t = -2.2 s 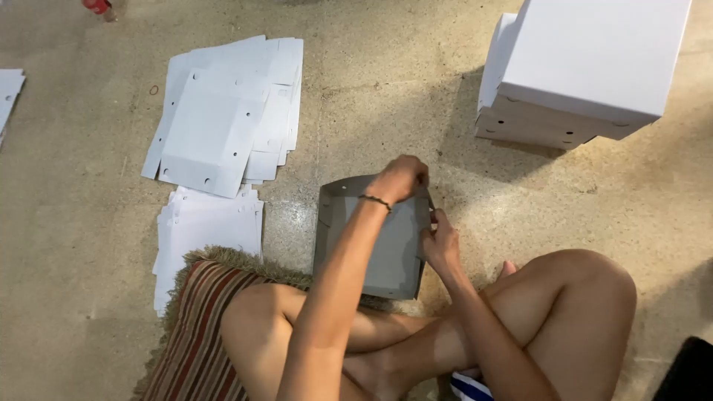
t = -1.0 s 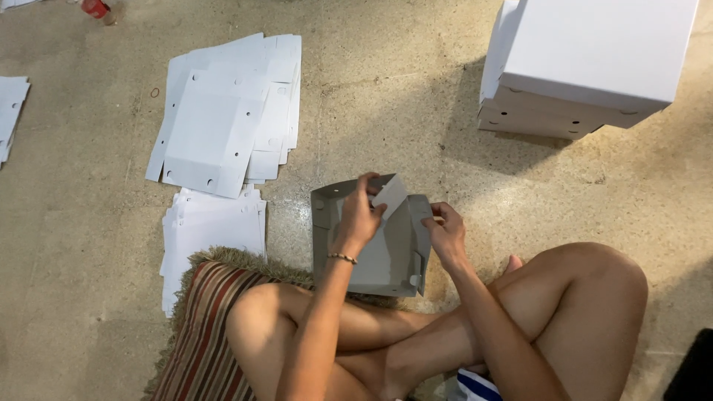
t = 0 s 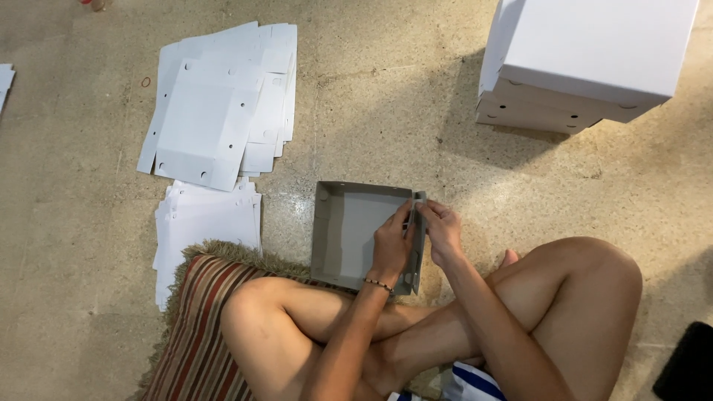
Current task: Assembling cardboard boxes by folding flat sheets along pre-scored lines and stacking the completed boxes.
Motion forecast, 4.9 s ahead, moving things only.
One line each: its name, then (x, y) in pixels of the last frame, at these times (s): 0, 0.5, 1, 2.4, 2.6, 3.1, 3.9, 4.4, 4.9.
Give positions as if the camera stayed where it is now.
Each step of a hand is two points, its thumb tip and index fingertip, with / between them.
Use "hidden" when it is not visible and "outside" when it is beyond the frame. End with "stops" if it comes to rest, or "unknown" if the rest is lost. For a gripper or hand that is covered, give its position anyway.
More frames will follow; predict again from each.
deep cardboard box base, grey inside: (365, 236) (363, 234) (359, 228) (357, 234) (337, 225) (371, 182) (320, 213) stops
shallow white cardboard lid, grey inside: (212, 223) (212, 223) (212, 223) (212, 223) (212, 223) (212, 223) (212, 223) (210, 228) (197, 231)
left hand: (410, 226)/(410, 199) (412, 231)/(415, 198) (388, 229)/(392, 209) (403, 273)/(400, 258) (363, 257)/(363, 239) (366, 256)/(370, 249) (243, 269)/(237, 251) (215, 273)/(201, 263) (196, 288)/(190, 278)
right hand: (417, 205)/(415, 202) (423, 207)/(416, 200) (418, 209)/(429, 197) (413, 215)/(419, 209) (424, 212)/(417, 212) (419, 228)/(407, 229) (240, 243)/(246, 223) (220, 230)/(224, 200) (207, 223)/(215, 215)

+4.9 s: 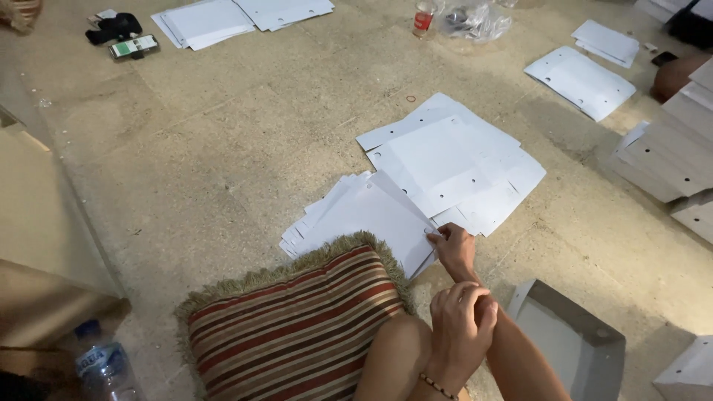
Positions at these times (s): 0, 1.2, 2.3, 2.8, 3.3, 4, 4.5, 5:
shallow white cardboard lid, grey inside: (373, 217) (532, 283) (614, 388) (609, 376) (601, 358) (587, 347) (565, 332) (612, 393)
left hand: (492, 307)/(488, 294) (487, 299)/(481, 280) outside outside outside outside outside outside
right hand: (431, 237)/(437, 236) (621, 398)/(608, 391) outside outside outside outside outside outside

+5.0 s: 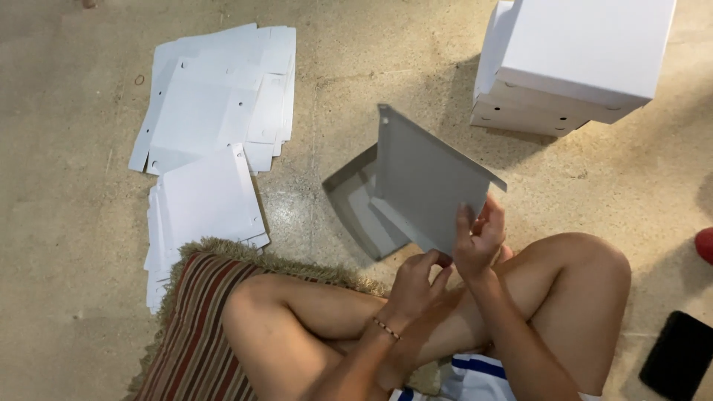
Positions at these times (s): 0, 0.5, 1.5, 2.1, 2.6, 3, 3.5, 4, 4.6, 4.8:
shallow white cardboard lid, grey inside: (429, 187) (408, 180) (421, 204) (407, 213) (399, 215) (396, 216) (416, 186) (415, 184) (410, 180) (399, 185)
left hand: (453, 268)/(449, 263) (493, 197)/(470, 174) (464, 206)/(458, 192) (461, 214)/(454, 211) (461, 214)/(459, 210) (461, 214)/(465, 211) (479, 212)/(481, 196) (437, 264)/(438, 261) (441, 252)/(430, 228) (466, 252)/(455, 240)
right hand: (458, 210)/(480, 196) (445, 214)/(468, 199) (475, 212)/(479, 204) (479, 217)/(479, 207) (488, 223)/(488, 204) (495, 229)/(494, 203) (485, 238)/(482, 201) (496, 209)/(506, 182) (460, 225)/(473, 207) (468, 239)/(459, 218)

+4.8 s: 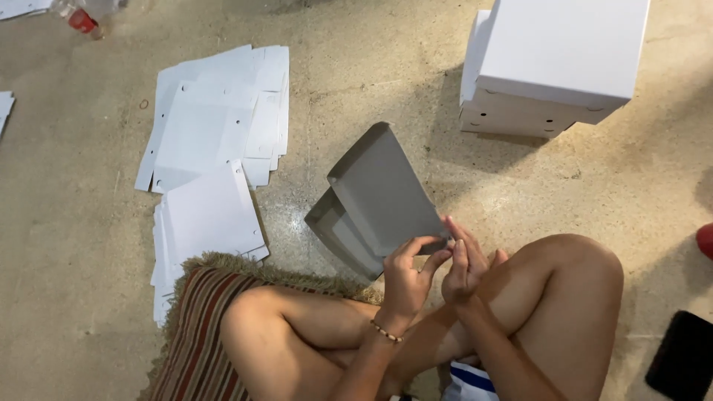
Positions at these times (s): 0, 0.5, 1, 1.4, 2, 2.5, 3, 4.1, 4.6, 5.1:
shallow white cardboard lid, grey inside: (387, 192) (370, 205) (364, 208) (361, 212) (359, 214) (359, 216) (350, 213) (386, 237) (384, 241) (368, 234)
left hand: (453, 252)/(443, 242) (410, 252)/(412, 257) (391, 256)/(394, 264) (399, 259)/(401, 265) (403, 268)/(408, 261) (403, 268)/(407, 261) (396, 263)/(397, 263) (411, 186)/(408, 180) (409, 207)/(403, 198) (406, 220)/(407, 224)
right hand: (458, 240)/(448, 219) (425, 247)/(423, 249) (405, 264)/(405, 262) (407, 268)/(409, 266) (412, 269)/(414, 267) (409, 270)/(412, 267) (403, 277)/(397, 265) (425, 221)/(426, 204) (426, 213)/(424, 205) (424, 215)/(418, 218)

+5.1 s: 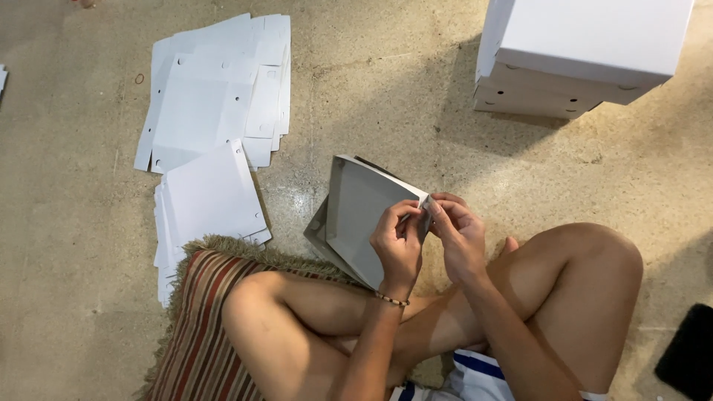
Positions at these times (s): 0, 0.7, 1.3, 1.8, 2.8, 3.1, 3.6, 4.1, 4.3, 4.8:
deep cardboard box base, grey inside: (323, 232) (323, 232) (323, 232) (323, 232) (323, 232) (323, 232) (323, 232) (339, 273) (346, 266) (352, 260)
shallow white cardboard lid, grey inside: (375, 223) (383, 214) (424, 245) (438, 189) (388, 193) (386, 205) (389, 205) (391, 194) (392, 191) (393, 187)
left hand: (418, 208)/(419, 213) (428, 213)/(430, 219) (415, 265)/(397, 269) (309, 227)/(283, 223) (343, 216)/(330, 210) (337, 219)/(327, 214) (340, 234)/(329, 242) (341, 224)/(338, 231) (345, 222)/(340, 227) (343, 218)/(340, 223)
right hand: (437, 203)/(430, 206) (446, 210)/(434, 202) (483, 218)/(477, 186) (506, 207)/(501, 190) (440, 206)/(445, 200) (429, 229)/(453, 212) (431, 248)/(449, 239) (438, 238)/(447, 240) (442, 237)/(451, 240) (442, 234)/(450, 235)

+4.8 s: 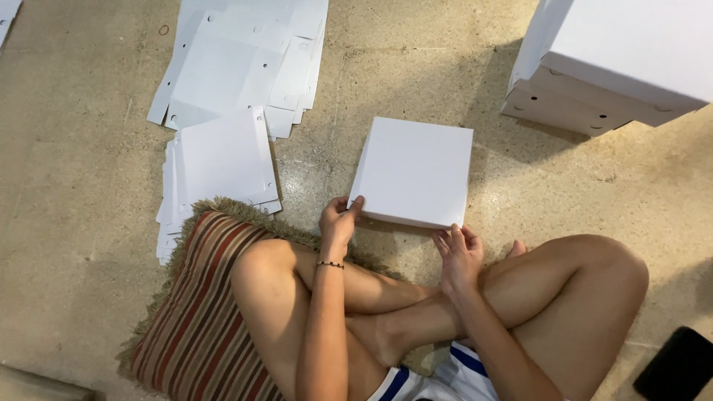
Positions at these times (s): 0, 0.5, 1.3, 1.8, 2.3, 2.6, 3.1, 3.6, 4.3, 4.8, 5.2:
deep cardboard box base, grey inside: (405, 224) (396, 218) (411, 223) (404, 222) (404, 224) (405, 231) (417, 260) (414, 259) (409, 269) stops
shallow white cardboard lid, grey inside: (413, 172) (405, 166) (411, 172) (405, 171) (406, 172) (407, 177) (416, 207) (414, 207) (410, 216) stops
left hand: (359, 196)/(353, 202) (354, 187)/(346, 187) (366, 208)/(360, 217) (362, 206)/(352, 209) (361, 206)/(347, 202) (363, 217)/(347, 201) (381, 164)/(371, 148) (375, 159)/(360, 157) (371, 160)/(365, 164) stops
right hand: (456, 225)/(463, 227) (442, 224)/(447, 224) (460, 215)/(468, 217) (452, 214)/(461, 215) (450, 216)/(465, 205) (451, 223)/(464, 200) (444, 177)/(461, 149) (440, 175)/(466, 148) (456, 170)/(461, 162) (455, 168)/(460, 170) (455, 167)/(460, 168)

